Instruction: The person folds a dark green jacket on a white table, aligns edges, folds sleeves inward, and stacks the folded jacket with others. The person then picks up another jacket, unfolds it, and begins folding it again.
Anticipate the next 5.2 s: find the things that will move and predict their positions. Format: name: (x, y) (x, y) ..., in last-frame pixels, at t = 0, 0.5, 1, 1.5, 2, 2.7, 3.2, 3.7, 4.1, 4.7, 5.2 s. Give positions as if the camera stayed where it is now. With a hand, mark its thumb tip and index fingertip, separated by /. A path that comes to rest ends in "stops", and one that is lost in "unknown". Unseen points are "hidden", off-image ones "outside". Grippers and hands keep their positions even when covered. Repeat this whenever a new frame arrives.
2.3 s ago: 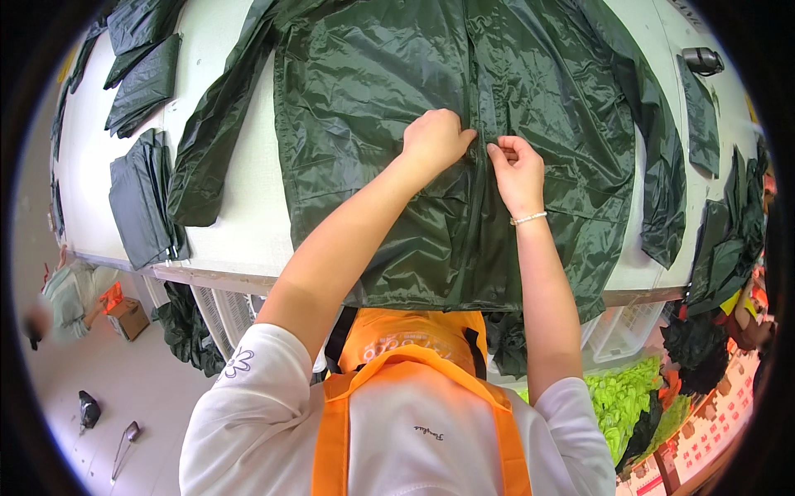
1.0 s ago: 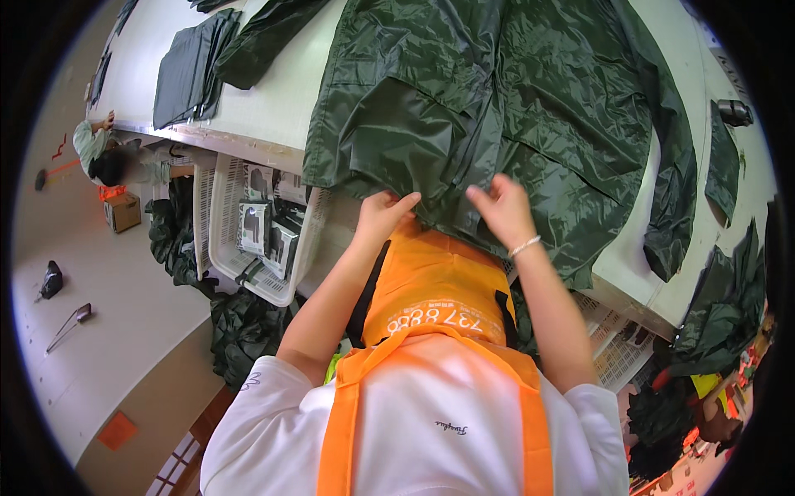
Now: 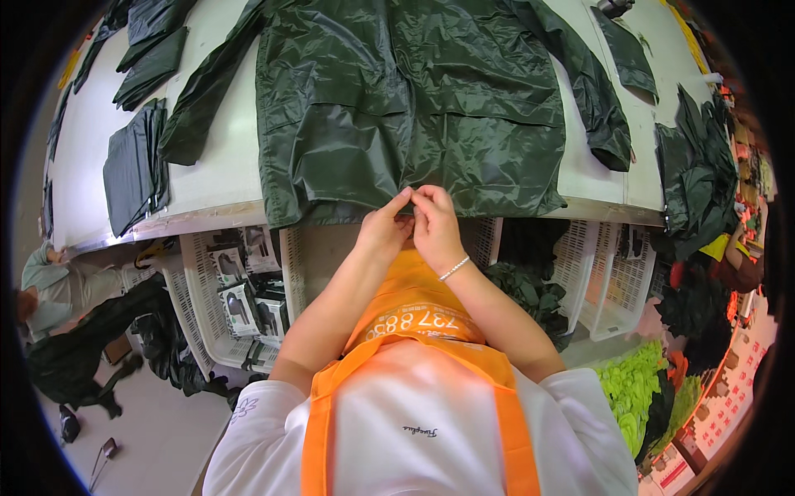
dark green jacket: (407, 81) (410, 82) (370, 73) (407, 132) (557, 269) (474, 112) (381, 88) (382, 81) (383, 63) (373, 81) (375, 104)
left hand: (401, 192)/(408, 196) (372, 207)/(373, 215) (396, 88)/(355, 81) (593, 229)/(596, 238) outside/(524, 486) (278, 247)/(263, 239) (241, 128)/(219, 134) outside outside (248, 21)/(232, 16) (274, 147)/(245, 131)
right hand: (419, 208)/(410, 193) (456, 174)/(439, 165) (485, 70)/(478, 53) (477, 121)/(465, 119) (364, 281)/(344, 261) outside (482, 60)/(490, 34) (463, 57)/(459, 30) (478, 51)/(481, 24) (525, 18)/(536, 11) (495, 120)/(506, 95)

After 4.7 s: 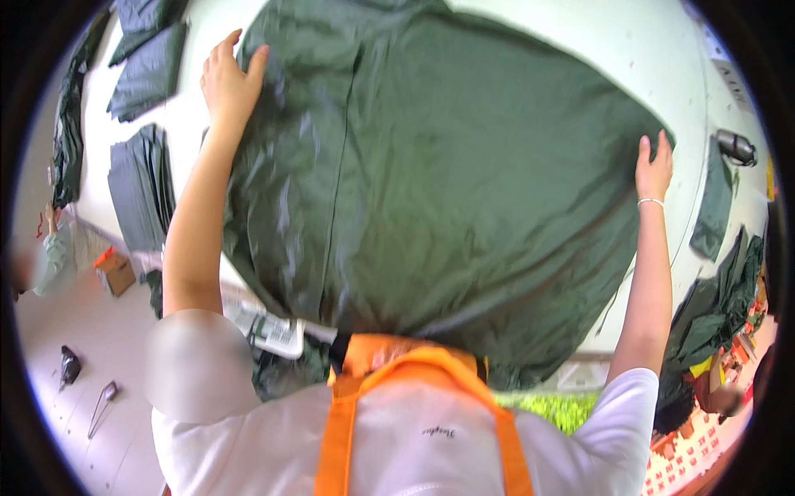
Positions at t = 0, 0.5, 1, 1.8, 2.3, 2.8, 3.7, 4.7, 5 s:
dark green jacket: (429, 174) (423, 212) (433, 188) (458, 187) (471, 185) (459, 193) (483, 131) (463, 168) (461, 165)
left hand: (262, 52)/(236, 37) (299, 238)/(265, 216) (276, 256)/(265, 254) (213, 255)/(198, 253) (277, 294)/(291, 288) (271, 306)/(281, 302) (262, 194)/(253, 191) (268, 230)/(261, 225) (268, 224)/(262, 218)
right hand: (641, 142)/(657, 133) (543, 268)/(569, 248) (544, 259)/(568, 238) (566, 289)/(590, 273) (623, 332)/(618, 326) (571, 353)/(590, 342) (647, 268)/(641, 262) (399, 303)/(394, 291) (624, 264)/(630, 257)

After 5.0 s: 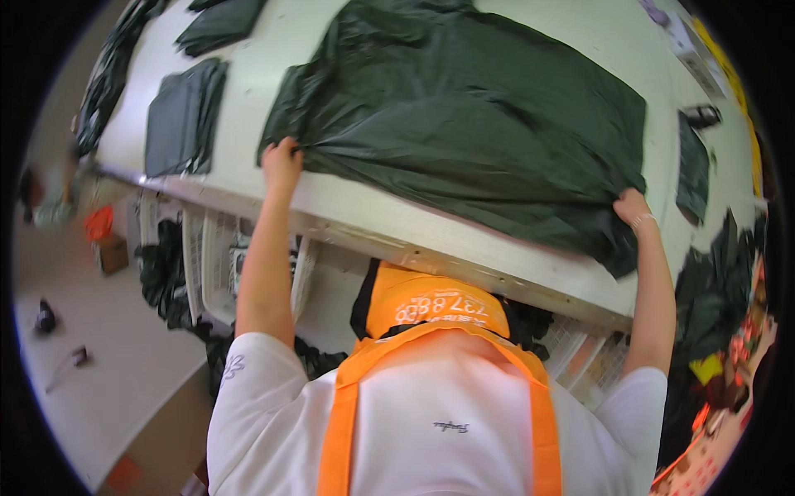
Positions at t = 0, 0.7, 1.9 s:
dark green jacket: (466, 124) (497, 123) (472, 127)
left hand: (295, 153)/(291, 147) (470, 127)/(476, 96) (386, 8)/(371, 4)
right hand: (614, 202)/(619, 199) (645, 228)/(645, 231) (595, 91)/(589, 67)

